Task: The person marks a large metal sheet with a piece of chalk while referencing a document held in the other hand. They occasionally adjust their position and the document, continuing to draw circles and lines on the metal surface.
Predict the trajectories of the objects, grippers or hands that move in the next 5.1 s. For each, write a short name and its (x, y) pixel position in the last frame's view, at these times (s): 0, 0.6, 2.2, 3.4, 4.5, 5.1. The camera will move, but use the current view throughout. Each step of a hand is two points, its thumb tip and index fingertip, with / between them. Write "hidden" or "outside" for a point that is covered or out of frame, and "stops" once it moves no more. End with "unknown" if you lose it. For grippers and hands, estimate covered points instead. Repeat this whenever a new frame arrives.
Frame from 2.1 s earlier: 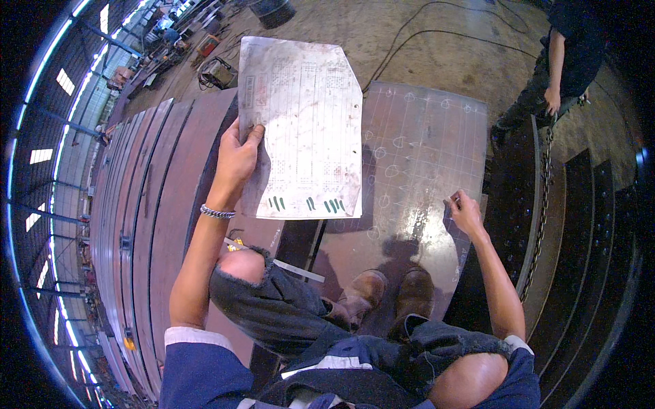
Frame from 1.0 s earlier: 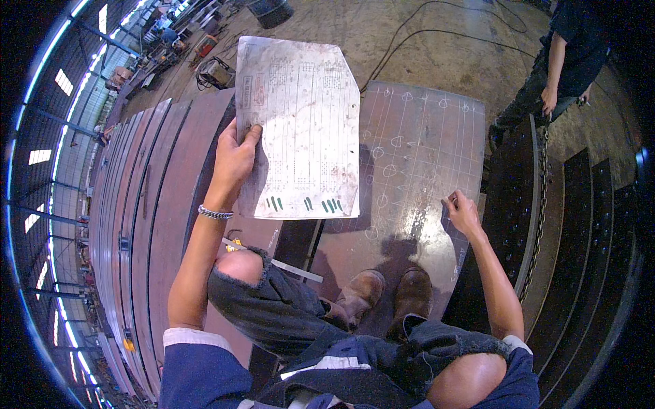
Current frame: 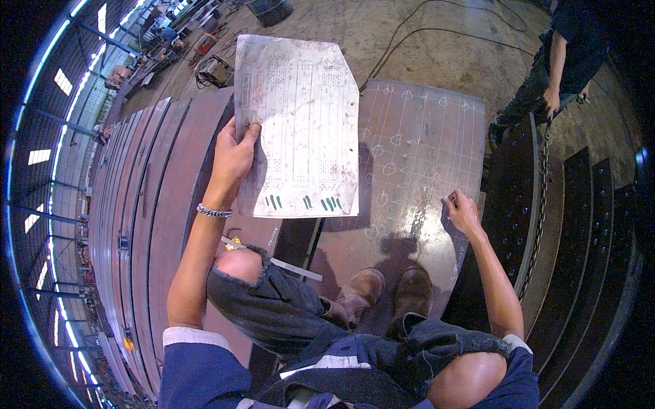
piece of white chalk: (445, 198) (443, 199) (442, 200) (441, 185) (439, 154) (441, 146)
right hand: (446, 199)/(452, 200) (445, 200)/(451, 200) (444, 199)/(450, 201) (445, 186)/(449, 185) (439, 153)/(444, 154) (441, 144)/(446, 147)

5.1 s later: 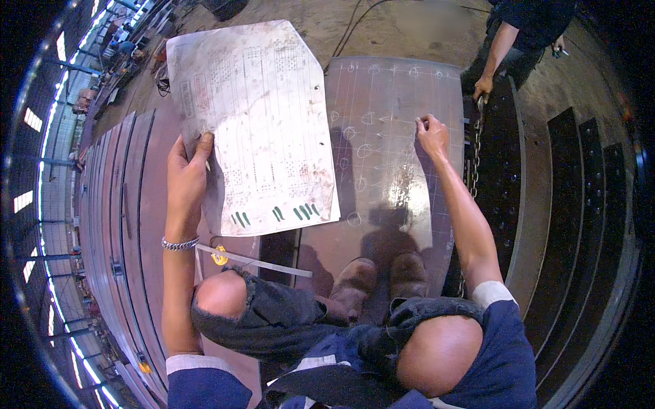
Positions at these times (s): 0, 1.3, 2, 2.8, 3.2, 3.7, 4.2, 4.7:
stained paper drawing: (256, 129) (261, 122) (257, 121) (253, 123) (260, 122) (247, 131) (258, 138) (259, 143)
piece of white chalk: (419, 121) hidden (419, 117) (408, 124) (416, 112) (421, 138) (417, 149) (414, 157)
right hand: (418, 119)/(423, 120) (414, 122)/(417, 121) (419, 118)/(421, 116) (408, 129)/(413, 127) (418, 115)/(421, 113) (423, 138)/(428, 138) (416, 149)/(421, 149) (413, 157)/(417, 155)

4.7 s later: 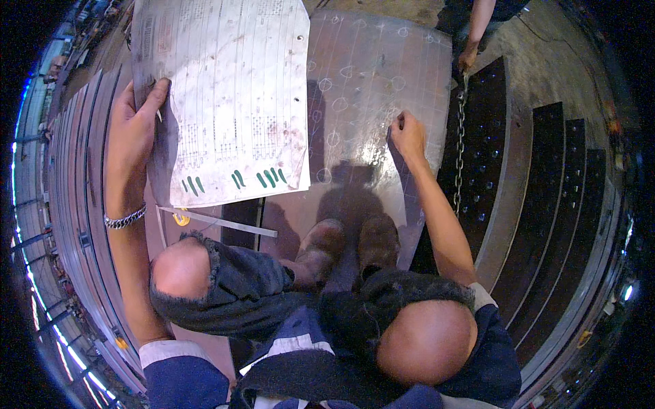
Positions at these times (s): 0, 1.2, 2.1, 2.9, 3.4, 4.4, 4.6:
stained paper drawing: (226, 94) (232, 120) (235, 118) (291, 99) (322, 56) (318, 42) (315, 43)
piece of white chalk: (395, 119) (380, 157) (369, 188) (433, 193) (427, 190) (424, 171) (421, 170)
left hand: (166, 81)/(168, 75) (166, 81)/(170, 75) (167, 75)/(159, 70) (227, 47)/(225, 44) (266, 35)/(267, 34) (269, 41)/(270, 38) (266, 44)/(269, 39)
right hand: (394, 118)/(399, 118) (381, 158)/(384, 158) (373, 192)/(377, 191) (433, 194)/(436, 197) (427, 194)/(431, 197) (427, 172)/(430, 178) (425, 171)/(428, 177)

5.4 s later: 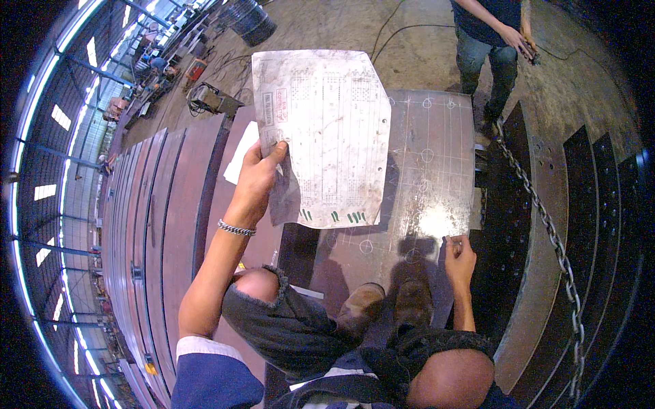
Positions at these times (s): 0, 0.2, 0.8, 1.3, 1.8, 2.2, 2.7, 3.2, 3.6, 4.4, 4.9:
piece of white chalk: (447, 238) (447, 238) (447, 237) (448, 236) (448, 236) (448, 235) (450, 235) (450, 235) (449, 235) (470, 214) (479, 203)
right hand: (450, 241)/(453, 244) (450, 241)/(454, 244) (450, 241)/(453, 245) (451, 241)/(454, 242) (451, 240)/(455, 241) (452, 241)/(454, 241) (452, 239)/(455, 242) (452, 239)/(454, 242) (451, 238)/(454, 242) (471, 216)/(474, 218) (479, 208)/(481, 208)

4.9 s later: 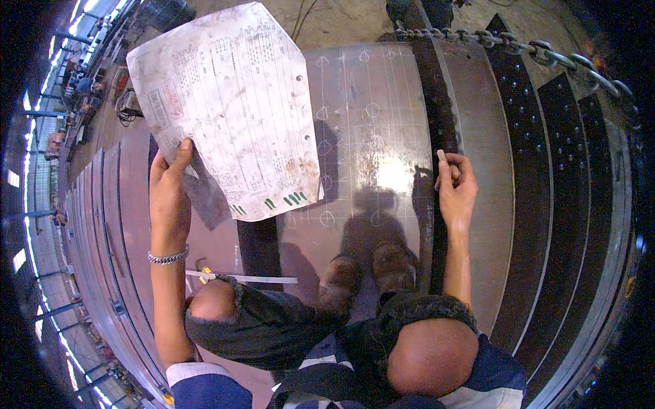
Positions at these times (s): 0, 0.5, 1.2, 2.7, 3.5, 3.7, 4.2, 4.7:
piece of white chalk: (440, 154) (419, 128) (428, 106) (393, 104) (392, 120) (394, 120) (390, 123) (389, 123)
right hand: (442, 160)/(444, 160) (421, 135)/(424, 132) (426, 107)/(430, 108) (392, 105)/(395, 104) (394, 120)/(398, 118) stops

